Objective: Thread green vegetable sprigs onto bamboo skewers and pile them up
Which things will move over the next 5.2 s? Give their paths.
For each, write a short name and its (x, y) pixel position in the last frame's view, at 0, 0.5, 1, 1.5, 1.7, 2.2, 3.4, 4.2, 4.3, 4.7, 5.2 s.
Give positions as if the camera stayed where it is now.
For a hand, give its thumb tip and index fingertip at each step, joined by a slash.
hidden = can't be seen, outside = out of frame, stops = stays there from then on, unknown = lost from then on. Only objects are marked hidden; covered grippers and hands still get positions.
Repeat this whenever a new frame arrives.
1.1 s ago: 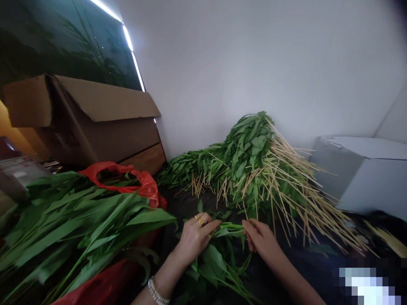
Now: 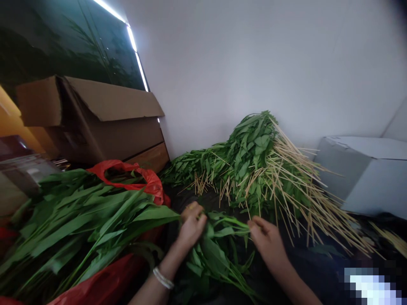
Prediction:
small bunch of green leafy sprigs: (218, 224) (220, 221) (224, 225) (221, 227) (219, 223) (217, 222) (227, 231) (217, 218) (215, 219) (212, 218) (222, 229)
left hand: (201, 214)/(203, 220) (203, 214)/(208, 216) (220, 227)/(221, 223) (213, 227)/(212, 236) (212, 220)/(208, 230) (204, 213)/(201, 223) (222, 231)/(227, 226) (205, 206)/(210, 212) (201, 205)/(205, 209) (210, 213)/(213, 212) (225, 231)/(227, 227)
right hand: (246, 221)/(257, 236) (244, 221)/(247, 233) (238, 226)/(242, 238) (232, 230)/(237, 243) (230, 228)/(233, 242) (236, 233)/(235, 243) (237, 232)/(236, 238) (242, 219)/(237, 222) (244, 219)/(237, 220) (238, 224)/(233, 221) (235, 232)/(230, 231)

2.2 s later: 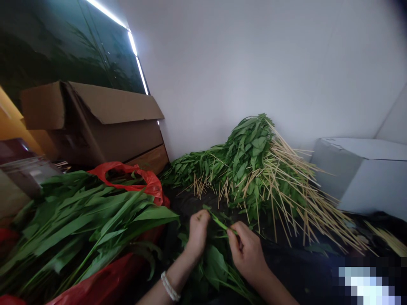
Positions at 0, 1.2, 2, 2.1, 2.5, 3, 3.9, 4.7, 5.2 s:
small bunch of green leafy sprigs: (215, 220) (225, 229) (215, 217) (213, 217) (211, 216) (220, 228) (216, 225) (224, 215) (195, 171)
left hand: (203, 214)/(201, 223) (221, 231)/(225, 226) (205, 207)/(209, 212) (200, 205)/(205, 209) (209, 213)/(212, 212) (224, 231)/(226, 226) (215, 223)/(217, 230) (233, 215)/(234, 214) (227, 177)/(224, 172)
right hand: (234, 231)/(233, 242) (236, 231)/(235, 238) (240, 218)/(235, 222) (242, 218)/(235, 220) (236, 223)/(232, 221) (233, 231)/(228, 230) (232, 231)/(228, 238) (239, 222)/(241, 218) (238, 235)/(235, 239)

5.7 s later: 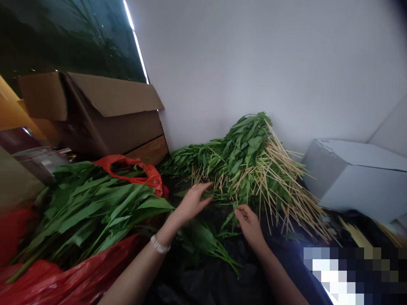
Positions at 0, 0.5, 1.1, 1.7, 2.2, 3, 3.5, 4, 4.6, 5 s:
bunch of long-stemmed green sprigs: (207, 241) (207, 241) (207, 241) (207, 241) (207, 241) (203, 234) (215, 226) (214, 223) (214, 222) (206, 227)
left hand: (211, 199)/(214, 183) (201, 255)/(210, 233) (210, 235)/(211, 230) (206, 189)/(208, 189) (201, 200)/(209, 196) (182, 213)/(186, 206) (218, 229)/(220, 228) (224, 224)/(221, 216) (201, 209)/(206, 207) (199, 196)/(200, 191)
right hand: (235, 208)/(234, 212) (233, 227)/(233, 225) (234, 229)/(231, 233) (233, 214)/(230, 215) (232, 218)/(229, 221) (237, 210)/(234, 217) (241, 207)/(233, 213) (230, 220)/(228, 220) (237, 218)/(235, 219) (240, 221)/(236, 215)

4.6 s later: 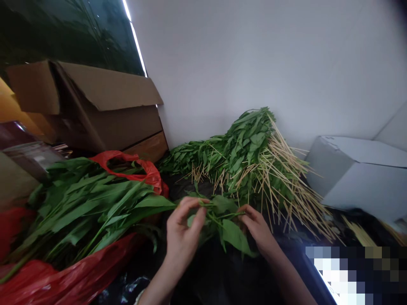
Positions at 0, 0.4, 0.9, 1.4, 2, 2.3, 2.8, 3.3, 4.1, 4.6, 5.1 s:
bunch of long-stemmed green sprigs: (216, 222) (207, 228) (213, 225) (214, 223) (217, 221) (218, 223) (217, 226) (206, 231) (203, 232) (208, 233) (212, 234)
left hand: (202, 207)/(207, 205) (200, 194)/(201, 189) (228, 217)/(230, 217) (206, 214)/(210, 209) (217, 213)/(222, 208) (221, 218)/(228, 214) (215, 219)/(219, 219) (197, 200)/(199, 202) (217, 222)/(219, 224) (219, 212)/(220, 220) (224, 210)/(226, 213)
right hand: (238, 216)/(236, 217) (242, 219)/(237, 213) (231, 215)/(228, 213) (245, 204)/(241, 203) (238, 209)/(234, 206) (234, 211)/(231, 210) (229, 218)/(226, 220) (234, 214)/(233, 224) (228, 223)/(224, 226) (227, 218)/(222, 221) (228, 221)/(221, 218)

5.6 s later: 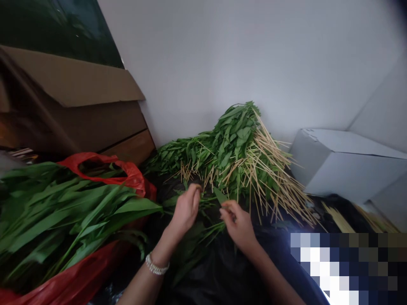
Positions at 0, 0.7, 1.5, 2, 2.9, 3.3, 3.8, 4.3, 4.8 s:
bunch of long-stemmed green sprigs: (198, 237) (195, 238) (194, 224) (193, 223) (199, 219) (201, 220) (198, 219) (195, 219) (191, 222)
left hand: (197, 190)/(202, 193) (202, 203)/(206, 184) (192, 215)/(196, 216) (184, 211)/(188, 212) (199, 219)/(202, 218) (203, 221)/(205, 220) (197, 222)/(202, 209) (190, 237)/(190, 193) (186, 211)/(192, 203)
right hand: (222, 210)/(221, 208) (229, 220)/(224, 220) (224, 212)/(221, 212) (222, 215)/(220, 215) (220, 218)/(214, 214) (217, 222)/(216, 218) (212, 218)/(211, 219) (215, 214)/(216, 225) (213, 217)/(210, 221)

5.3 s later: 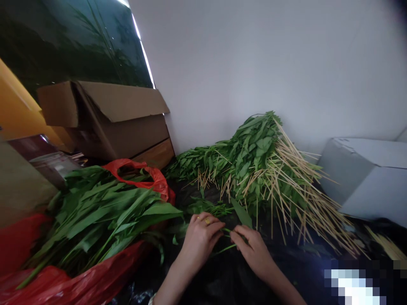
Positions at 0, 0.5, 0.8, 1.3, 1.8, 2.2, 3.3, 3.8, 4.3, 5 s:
bunch of long-stemmed green sprigs: (213, 236) (216, 234) (217, 235) (216, 234) (207, 237) (216, 233) (200, 246) (201, 250) (202, 251) (196, 236)
right hand: (231, 232)/(234, 246) (234, 234)/(233, 238) (234, 231)/(231, 231) (235, 232)/(231, 232) (236, 232)/(231, 231) (235, 234)/(230, 234) (229, 236)/(223, 240) (234, 233)/(229, 235) (237, 238)/(229, 238) (247, 219)/(245, 230)

